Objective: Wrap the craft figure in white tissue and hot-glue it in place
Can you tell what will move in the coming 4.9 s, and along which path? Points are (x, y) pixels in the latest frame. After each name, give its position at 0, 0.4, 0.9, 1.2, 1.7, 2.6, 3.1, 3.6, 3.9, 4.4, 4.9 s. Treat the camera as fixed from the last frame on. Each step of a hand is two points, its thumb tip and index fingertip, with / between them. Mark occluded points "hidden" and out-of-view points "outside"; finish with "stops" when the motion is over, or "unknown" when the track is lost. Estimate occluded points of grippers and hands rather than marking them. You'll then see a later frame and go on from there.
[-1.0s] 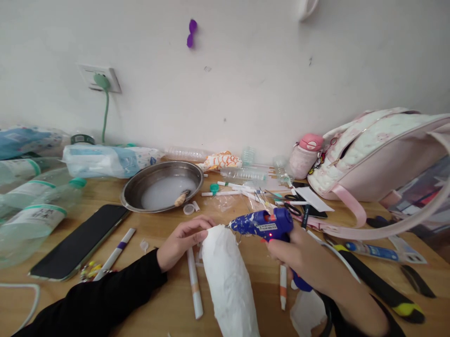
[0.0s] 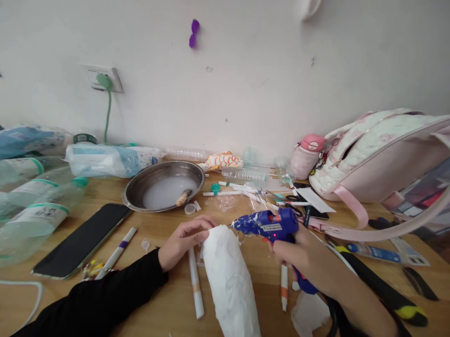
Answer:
blue hot glue gun: (275, 226) (264, 240) (268, 244) (265, 244) (267, 238) (264, 233) (266, 232) (264, 236) (264, 236) (261, 235) (265, 234)
white tissue-wrapped craft figure: (231, 284) (232, 284) (237, 285) (238, 282) (243, 280) (243, 279) (243, 279) (242, 279) (243, 279) (244, 277) (249, 266)
white marker with orange band: (195, 282) (195, 282) (195, 282) (197, 277) (198, 271) stops
right hand: (275, 249)/(276, 249) (271, 262)/(272, 264) (274, 269)/(269, 271) (273, 267)/(270, 271) (268, 257)/(266, 260) (268, 252)/(264, 254) (269, 253)/(266, 253) (268, 256)/(265, 259) (267, 254)/(263, 259) stops

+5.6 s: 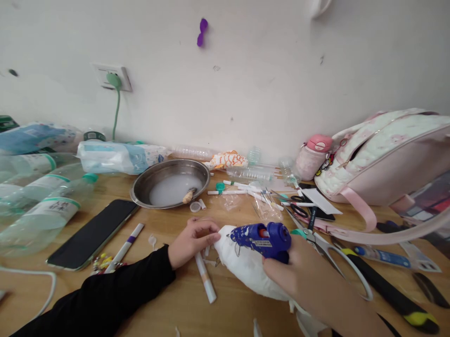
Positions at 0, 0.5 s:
right hand: (260, 259)/(273, 267) (263, 259)/(244, 252)

